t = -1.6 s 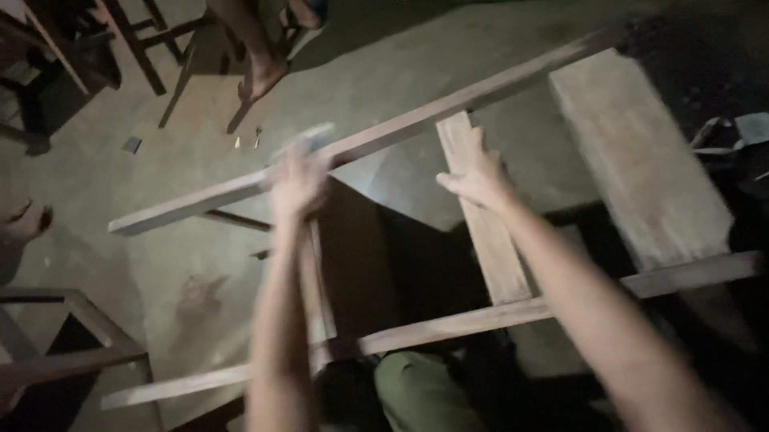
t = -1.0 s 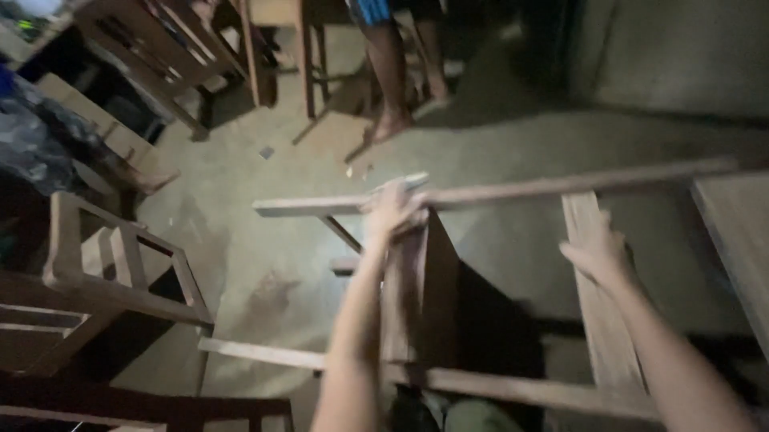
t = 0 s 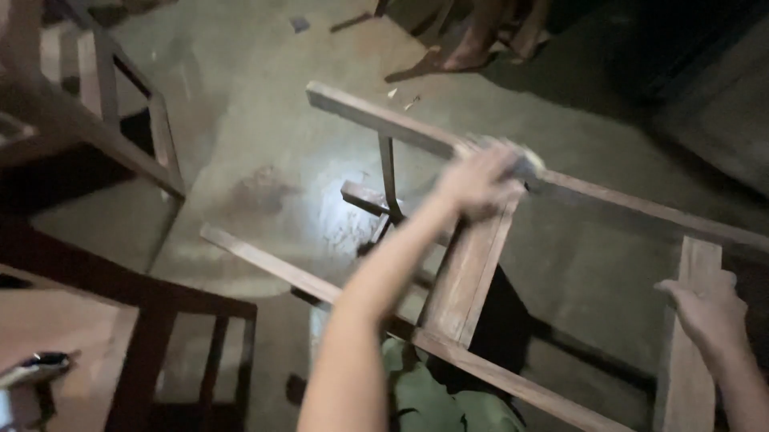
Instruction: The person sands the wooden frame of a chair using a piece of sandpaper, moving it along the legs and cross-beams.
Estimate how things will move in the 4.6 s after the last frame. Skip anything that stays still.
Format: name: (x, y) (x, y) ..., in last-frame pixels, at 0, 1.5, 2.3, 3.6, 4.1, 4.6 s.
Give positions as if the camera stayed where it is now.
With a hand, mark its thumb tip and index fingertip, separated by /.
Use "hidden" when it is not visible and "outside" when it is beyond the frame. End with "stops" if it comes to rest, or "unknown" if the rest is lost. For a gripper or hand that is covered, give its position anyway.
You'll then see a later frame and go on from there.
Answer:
dark sandpaper pad with pale edges: (505, 156) (372, 116) (697, 221) (326, 285) (308, 273) (291, 254)
left hand: (523, 186)/(522, 149) (369, 142)/(381, 108) (720, 256)/(719, 223) (351, 305)/(322, 270) (335, 278)/(297, 246) (322, 273)/(288, 237)

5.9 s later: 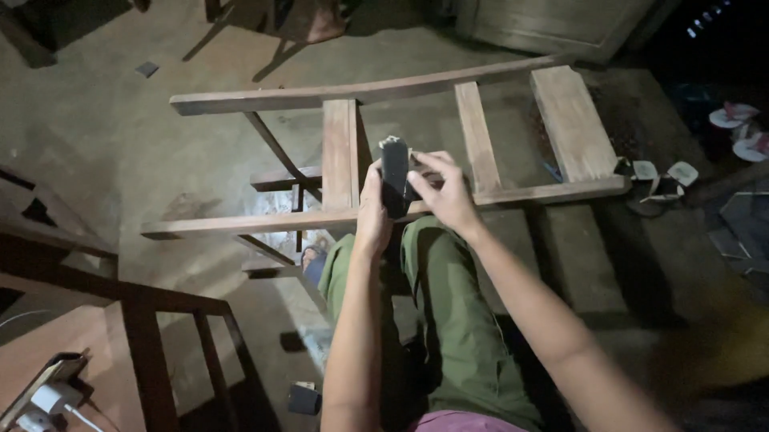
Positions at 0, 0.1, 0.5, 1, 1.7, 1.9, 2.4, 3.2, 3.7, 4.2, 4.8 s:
dark sandpaper pad with pale edges: (395, 174) (405, 172) (413, 196) (426, 204) (491, 245) (474, 204) (335, 215) (417, 215) (469, 192) (565, 184) (547, 184)
left hand: (381, 168)/(396, 155) (393, 171)/(397, 157) (400, 186)/(387, 181) (253, 180)/(241, 187) (249, 189)/(245, 200) (246, 192)/(243, 199) (246, 200)/(235, 214) (232, 200)/(225, 220) (237, 202)/(230, 215) (239, 199)/(234, 212) (239, 185)/(233, 217)
right hand: (408, 176)/(410, 156) (408, 180)/(407, 161) (399, 199)/(398, 187) (421, 225)/(404, 197) (497, 248)/(484, 228) (474, 213)/(466, 197) (328, 221)/(313, 207) (420, 223)/(402, 210) (457, 202)/(448, 189) (545, 185)/(550, 175) (545, 199)/(536, 187)

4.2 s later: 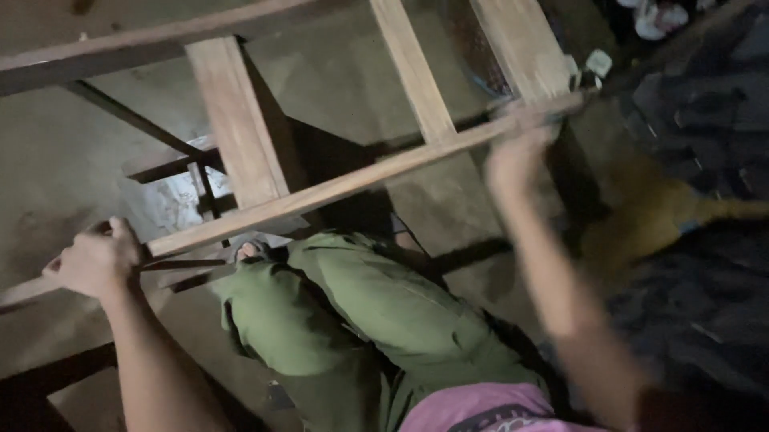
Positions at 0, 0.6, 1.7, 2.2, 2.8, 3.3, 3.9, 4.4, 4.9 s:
dark sandpaper pad with pale edges: (524, 118) (503, 120) (225, 72) (223, 58) (235, 80) (228, 64) (221, 56) (236, 104) (226, 73)
left hand: (111, 218)/(113, 234) (102, 200)/(114, 245) (94, 214)/(99, 220) (96, 214)/(101, 218) (97, 215)/(102, 217) (94, 215)/(100, 217) (91, 212)/(100, 215) (90, 214)/(103, 219) (94, 212)/(107, 216)
right hand: (502, 122)/(505, 108) (503, 138)/(491, 125) (236, 98)/(203, 68) (225, 83)/(200, 57) (236, 104)/(211, 72) (232, 93)/(205, 62) (220, 80)/(196, 48) (246, 124)/(217, 102) (233, 104)/(209, 74)

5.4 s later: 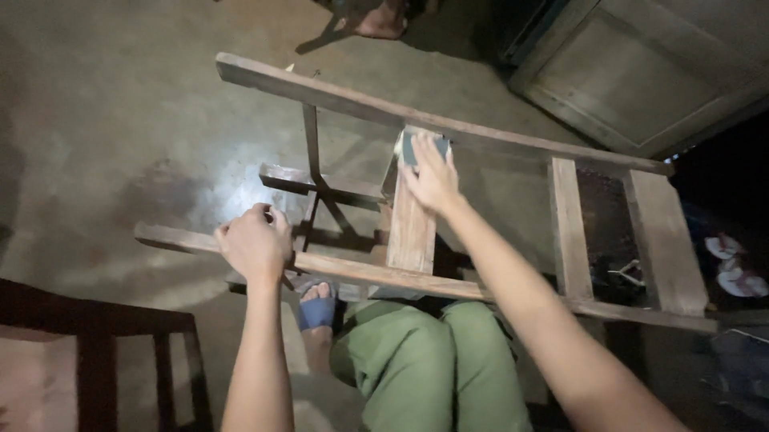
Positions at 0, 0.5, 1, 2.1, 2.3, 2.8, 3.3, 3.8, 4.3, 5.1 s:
dark sandpaper pad with pale edges: (423, 151) (425, 153) (425, 165) (408, 190) (407, 185) (408, 215) (417, 240) (423, 215) (421, 240) (415, 224)
right hand: (397, 168)/(410, 139) (385, 175)/(414, 141) (388, 179)/(413, 148) (416, 157)/(419, 152) (398, 160)/(420, 142) (392, 198)/(399, 165) (394, 206)/(391, 169) (377, 196)/(380, 163) (361, 244)/(348, 210) (376, 198)/(372, 167)

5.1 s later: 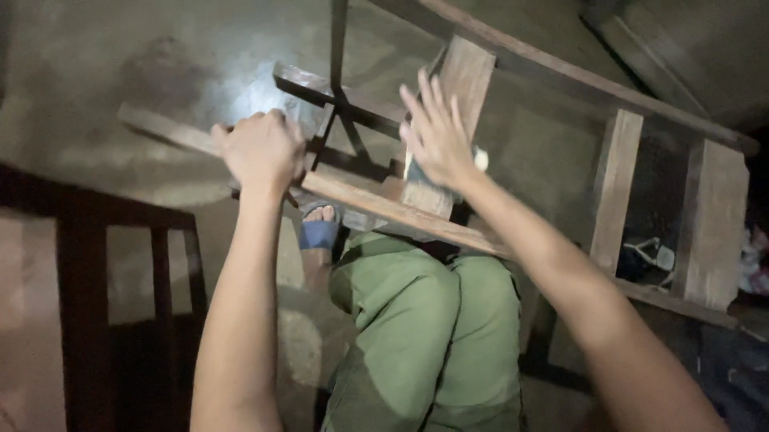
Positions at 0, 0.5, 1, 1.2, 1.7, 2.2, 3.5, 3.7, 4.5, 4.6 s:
dark sandpaper pad with pale edges: (442, 164) (435, 193) (431, 189) (431, 191) (463, 110) (454, 128) (454, 130) (430, 187) (467, 100) (458, 85)
right hand: (403, 125)/(405, 86) (381, 172)/(369, 139) (383, 168)/(385, 126) (392, 160)/(405, 149) (430, 60)/(449, 80) (417, 88)/(430, 111) (408, 95)/(422, 122) (382, 150)/(407, 166) (453, 49)/(494, 23) (440, 96)/(460, 66)

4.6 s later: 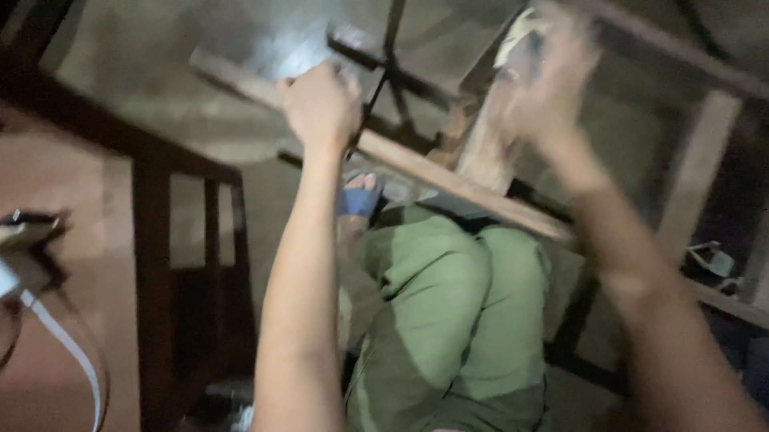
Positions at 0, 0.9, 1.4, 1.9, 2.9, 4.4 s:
dark sandpaper pad with pale edges: (535, 48) (561, 36) (558, 6) (555, 9) (552, 10) (693, 202)
left hand: (344, 76)/(343, 94) (346, 71)/(342, 78) (347, 70)/(345, 78) (347, 68)/(344, 73) (345, 69)/(342, 75) (340, 68)/(338, 67)
right hand: (512, 59)/(539, 26) (495, 80)/(527, 27) (526, 29)/outside (530, 27)/(538, 2) (514, 22)/outside (700, 193)/(729, 183)

